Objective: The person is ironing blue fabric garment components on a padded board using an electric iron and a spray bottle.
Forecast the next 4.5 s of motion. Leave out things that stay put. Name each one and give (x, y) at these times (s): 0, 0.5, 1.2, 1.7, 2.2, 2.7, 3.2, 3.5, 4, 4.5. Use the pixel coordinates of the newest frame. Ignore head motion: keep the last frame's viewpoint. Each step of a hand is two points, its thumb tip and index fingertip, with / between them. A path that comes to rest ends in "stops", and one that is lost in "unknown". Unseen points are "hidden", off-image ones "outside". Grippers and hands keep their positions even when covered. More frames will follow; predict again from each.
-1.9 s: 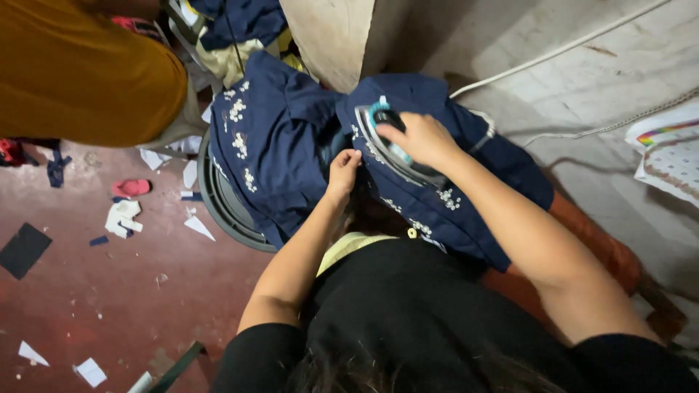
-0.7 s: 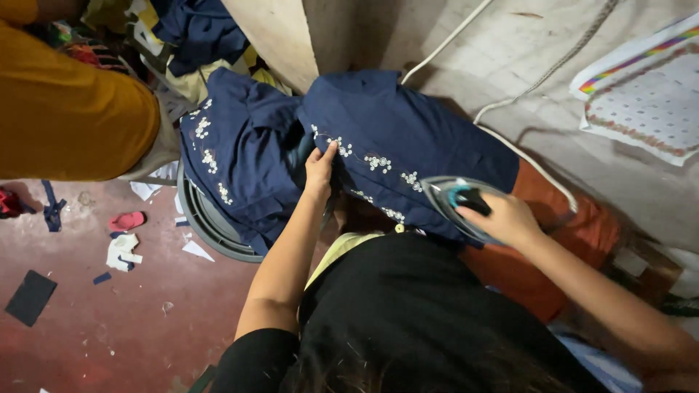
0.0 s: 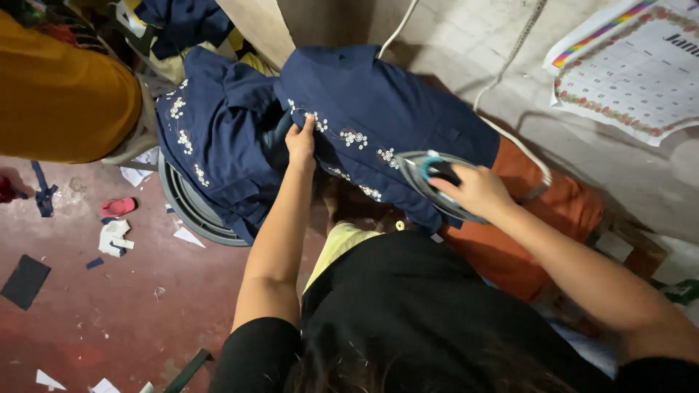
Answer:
teal and black electric iron: (441, 183) (454, 194) (450, 190) (420, 157) (430, 160) (453, 134) (432, 156) (456, 129) (450, 127) (438, 161)
right hand: (428, 180)/(452, 184) (442, 186)/(456, 181) (439, 171)/(455, 177) (413, 140)/(431, 151) (429, 141)/(441, 149) (449, 113)/(462, 136) (423, 145)/(442, 157) (448, 107)/(461, 131) (443, 101)/(461, 116) (432, 141)/(451, 149)

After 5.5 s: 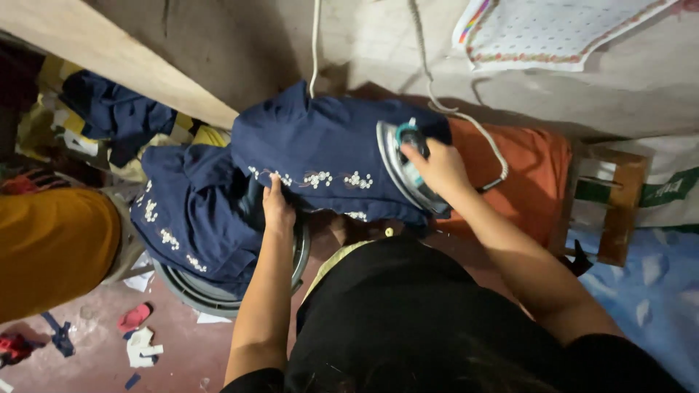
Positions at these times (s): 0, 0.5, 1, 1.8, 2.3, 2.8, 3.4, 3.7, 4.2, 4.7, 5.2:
teal and black electric iron: (411, 165) (468, 185) (446, 162) (514, 160) (610, 215) (612, 206) stops
navy blue embroidered garment: (339, 153) (337, 151) (335, 151) (336, 159) (335, 162) (344, 161) (340, 164) (343, 159) (356, 160) stops
left hand: (274, 170)/(273, 172) (275, 172)/(276, 171) (273, 167)/(275, 166) (265, 179)/(267, 182) (254, 187)/(242, 191) (290, 151)/(283, 138) (296, 193)/(286, 187) (287, 151)/(266, 136) (257, 166)/(251, 165) (288, 146)/(264, 152) (293, 141)/(272, 157)
right hand: (404, 146)/(424, 155) (472, 155)/(479, 171) (445, 136)/(451, 152) (518, 124)/(522, 144) (614, 176)/(622, 206) (504, 158)/(515, 159) (419, 189)/(435, 182) (394, 113)/(404, 118) (463, 116)/(468, 112) (444, 116)/(449, 106) (427, 150)/(448, 120)

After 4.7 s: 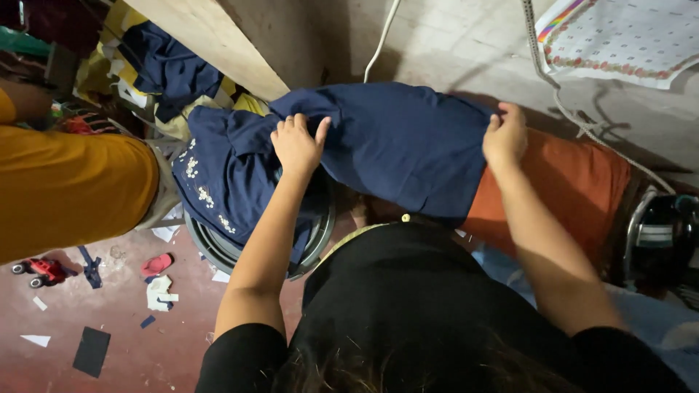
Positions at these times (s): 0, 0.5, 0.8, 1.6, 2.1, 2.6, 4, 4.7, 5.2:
navy blue embroidered garment: (389, 147) (392, 146) (392, 147) (406, 138) (389, 145) stops
red spray bottle with black nozzle: hidden hidden hidden hidden (522, 228) (409, 171) (421, 172) (507, 223) (507, 210)
left hand: (332, 124)/(307, 125) (338, 119)/(313, 133) (345, 130)/(333, 123) (351, 120)/(328, 110) (370, 163)/(344, 131) (370, 186)/(346, 155) (352, 170)/(334, 144) (400, 186)/(401, 163) (443, 224)/(460, 201)
right hand: (494, 118)/(501, 108) (471, 149)/(499, 122) (540, 205)/(581, 193) (404, 124)/(412, 107) (483, 184)/(482, 179) (365, 146)/(371, 149) (382, 143)/(384, 147) (481, 183)/(486, 188) (493, 169)/(497, 165)

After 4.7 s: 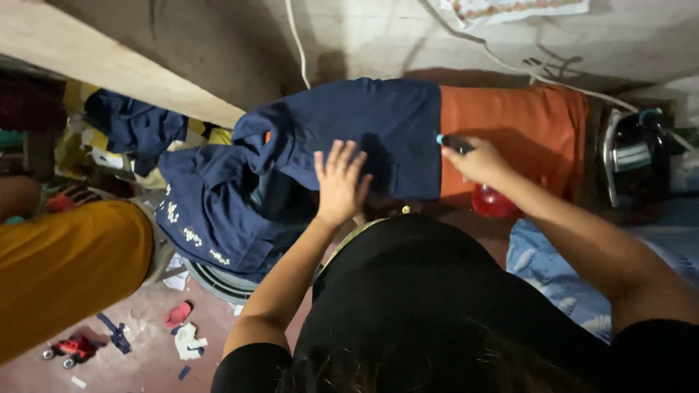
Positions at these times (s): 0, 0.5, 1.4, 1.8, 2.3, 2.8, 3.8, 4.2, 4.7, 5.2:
teal and black electric iron: (636, 158) (636, 158) (636, 158) (628, 161) (522, 144) (392, 122) (399, 137) (373, 133) (327, 132) (316, 137)
navy blue embroidered garment: (344, 135) (344, 135) (344, 135) (344, 135) (344, 135) (344, 135) (347, 148) (339, 149) (350, 154) (343, 154)
red spray bottle with black nozzle: (483, 183) (479, 171) (600, 221) (590, 222) hidden hidden hidden hidden hidden hidden
left hand: (370, 177)/(363, 154) (423, 202)/(431, 175) (423, 203)/(430, 186) (435, 214)/(433, 194) (437, 204)/(432, 195) (381, 181)/(381, 176) (303, 129)/(294, 132) (291, 121)/(287, 137) (295, 140)/(279, 139) (264, 159)/(253, 161)
right hand: (445, 152)/(453, 156) (450, 136)/(456, 131) (601, 214)/(623, 213) (646, 141)/(645, 145) (518, 122)/(526, 127) (378, 108)/(397, 104) (387, 115)/(402, 124) (356, 107)/(376, 113) (309, 120)/(329, 113) (289, 122)/(317, 121)

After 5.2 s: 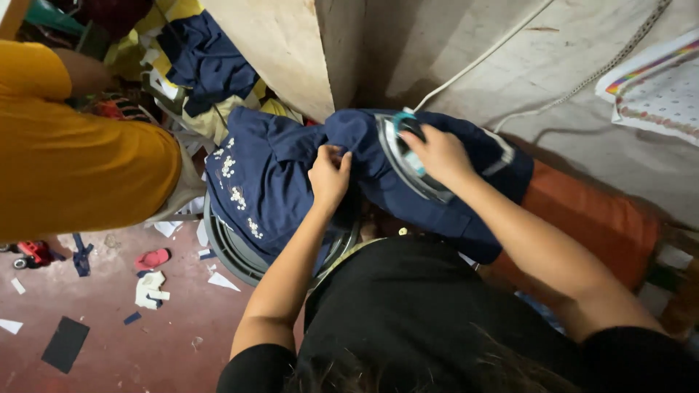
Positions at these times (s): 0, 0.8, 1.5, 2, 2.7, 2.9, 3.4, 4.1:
teal and black electric iron: (413, 156) (396, 151) (436, 182) (448, 169) (455, 185) (450, 183) (437, 180) (418, 159)
left hand: (350, 155)/(336, 152) (357, 151)/(344, 147) (368, 153)/(356, 151) (384, 151)/(371, 148) (385, 149)/(372, 143) (372, 149)/(363, 134) (347, 141)/(339, 136) (354, 172)/(346, 179)
right hand: (401, 134)/(421, 143) (387, 130)/(407, 139) (428, 163)/(446, 170) (447, 149)/(463, 153) (446, 174)/(465, 182) (436, 186)/(460, 183) (419, 172)/(446, 175) (405, 139)/(426, 149)

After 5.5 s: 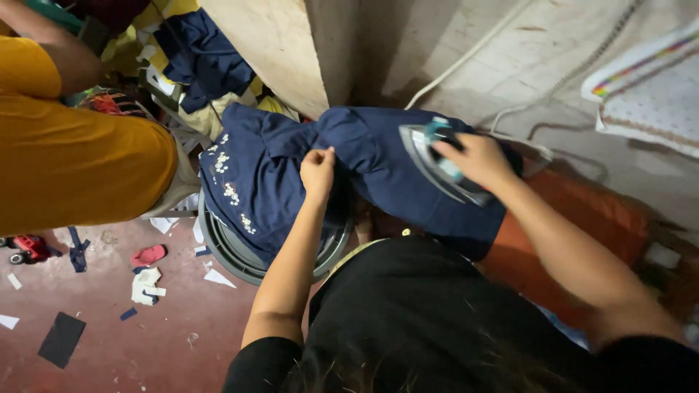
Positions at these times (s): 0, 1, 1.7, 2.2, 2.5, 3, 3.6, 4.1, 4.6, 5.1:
teal and black electric iron: (442, 163) (484, 169) (412, 145) (469, 161) (433, 138) (464, 179) (477, 208) (501, 201) (483, 183) (615, 239)
navy blue embroidered garment: (417, 175) (410, 164) (396, 168) (397, 167) (394, 168) (393, 162) (390, 164) (391, 157) (391, 157) (406, 165)
left hand: (333, 148)/(331, 156) (378, 115)/(364, 124) (335, 126)/(321, 133) (336, 131)/(325, 142) (331, 132)/(324, 143) (330, 130)/(324, 139) (326, 132)/(319, 141) (326, 130)/(318, 136) (324, 127)/(313, 140) (488, 176)/(477, 171)
right hand: (437, 140)/(449, 150) (482, 144)/(494, 162) (400, 126)/(417, 135) (461, 139)/(475, 149) (422, 121)/(441, 134) (462, 159)/(470, 164) (473, 190)/(486, 199) (495, 183)/(506, 198) (478, 164)/(488, 172) (631, 208)/(630, 232)

